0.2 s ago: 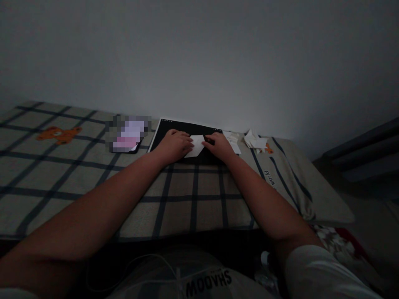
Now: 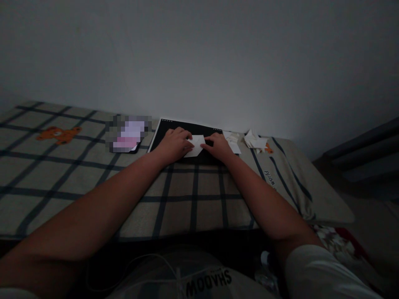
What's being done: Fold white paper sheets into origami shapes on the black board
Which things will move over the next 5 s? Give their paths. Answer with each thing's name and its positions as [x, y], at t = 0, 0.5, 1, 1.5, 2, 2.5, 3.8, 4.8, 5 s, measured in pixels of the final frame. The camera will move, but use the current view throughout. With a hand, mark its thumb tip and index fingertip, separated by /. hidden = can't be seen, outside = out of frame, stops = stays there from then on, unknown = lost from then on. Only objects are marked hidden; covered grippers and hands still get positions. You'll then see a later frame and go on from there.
white origami pinwheel: [196, 145] [194, 143] [193, 143] [194, 142] [194, 142] [195, 144] [196, 144] [203, 141] [212, 136]
left hand: [192, 148]/[193, 148] [191, 147]/[190, 146] [188, 145]/[191, 145] [191, 147]/[192, 147] [196, 152]/[193, 149] [195, 155]/[192, 147] [194, 153]/[192, 143] [191, 142]/[193, 140] [204, 137]/[199, 134]
right hand: [201, 145]/[203, 141] [204, 145]/[204, 145] [203, 151]/[198, 153] [198, 148]/[196, 149] [197, 147]/[195, 149] [201, 151]/[200, 152] [201, 156]/[198, 155] [212, 140]/[212, 141] [220, 139]/[220, 141]

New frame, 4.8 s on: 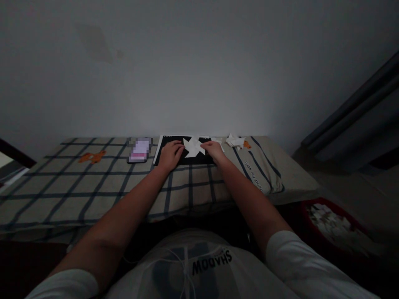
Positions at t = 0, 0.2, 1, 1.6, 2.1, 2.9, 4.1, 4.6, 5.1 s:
white origami pinwheel: [194, 147] [200, 142] [227, 135] [233, 138] [236, 133] [236, 140] [233, 138] stops
left hand: [184, 148]/[186, 147] [193, 143]/[190, 143] [221, 139]/[219, 143] [223, 139]/[223, 140] [230, 129]/[229, 129] [231, 138]/[231, 138] [219, 144]/[221, 140] [194, 155]/[196, 152] [174, 166]/[177, 164]
right hand: [201, 145]/[201, 146] [206, 143]/[206, 145] [229, 143]/[231, 144] [238, 143]/[238, 145] unknown

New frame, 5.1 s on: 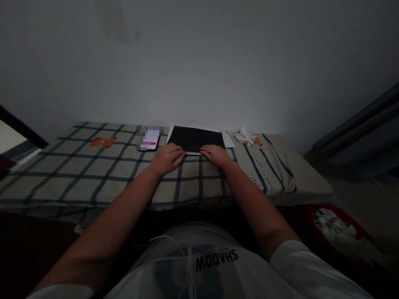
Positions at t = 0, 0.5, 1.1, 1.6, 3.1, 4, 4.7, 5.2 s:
black board: [196, 140] [197, 136] [199, 132] [199, 130] [178, 148] stops
white perforated paper sheet: hidden [189, 146] [189, 146] [193, 144] [194, 149] [194, 108] [192, 138] [195, 134]
left hand: [184, 156]/[187, 155] [182, 156]/[186, 152] [183, 155]/[186, 151] [179, 155]/[184, 153] [180, 149]/[186, 142] [191, 156]/[194, 150] [190, 158]/[193, 156] [194, 150]/[191, 151]
right hand: [201, 152]/[199, 150] [204, 145]/[202, 145] [209, 141]/[206, 140] [210, 140]/[207, 139] [203, 146]/[201, 147] [220, 109]/[215, 108] [202, 150]/[200, 149] [201, 151]/[199, 151]

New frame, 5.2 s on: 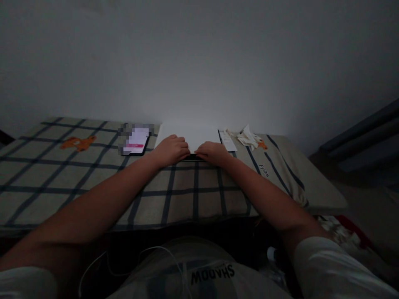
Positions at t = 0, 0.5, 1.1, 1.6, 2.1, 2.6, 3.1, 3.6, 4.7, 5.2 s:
left hand: [189, 155]/[186, 155] [189, 154]/[187, 155] [189, 152]/[188, 151] [199, 165]/[204, 162] [205, 169]/[206, 158] [216, 171]/[209, 158] [217, 171]/[217, 160] [218, 171]/[219, 159] [219, 174]/[222, 159] [219, 175]/[221, 159]
right hand: [198, 155]/[196, 155] [203, 156]/[202, 159] [204, 154]/[205, 156] [207, 154]/[207, 155] [213, 154]/[215, 155] [214, 153]/[215, 155] [216, 154]/[216, 155] [222, 154]/[221, 156] [224, 153]/[222, 154] [225, 156]/[224, 156]

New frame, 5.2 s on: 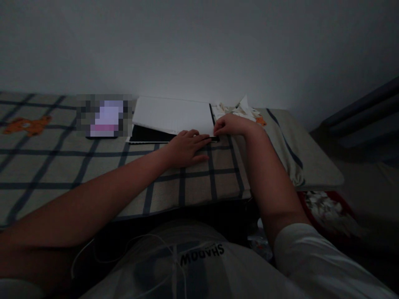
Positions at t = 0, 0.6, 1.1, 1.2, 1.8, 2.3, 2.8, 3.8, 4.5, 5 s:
left hand: [209, 158]/[211, 140] [209, 159]/[212, 140] [209, 159]/[212, 140] [209, 159]/[212, 140] [209, 159]/[212, 140] [196, 141]/[197, 139] [184, 134]/[185, 135] [187, 143]/[193, 143] stops
right hand: [216, 136]/[215, 136] [213, 136]/[213, 138] [212, 138]/[214, 138] [213, 139]/[216, 138] [212, 135]/[213, 136] [212, 136]/[210, 136] [208, 133]/[209, 135] [200, 137]/[197, 138] [202, 136]/[200, 137] [203, 137]/[201, 137]

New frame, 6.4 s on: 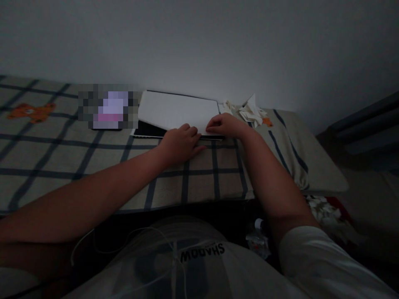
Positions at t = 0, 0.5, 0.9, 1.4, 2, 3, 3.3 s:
white perforated paper sheet: [180, 112] [186, 113] [188, 113] [184, 114] [180, 113] stops
left hand: [205, 147]/[200, 138] [203, 148]/[196, 140] [194, 152]/[194, 138] [188, 155]/[192, 138] stops
right hand: [207, 132]/[207, 133] [206, 134]/[204, 134] [206, 134]/[204, 134] [204, 133]/[203, 134] [190, 132]/[192, 134] [192, 133]/[190, 134] [194, 132]/[191, 133]

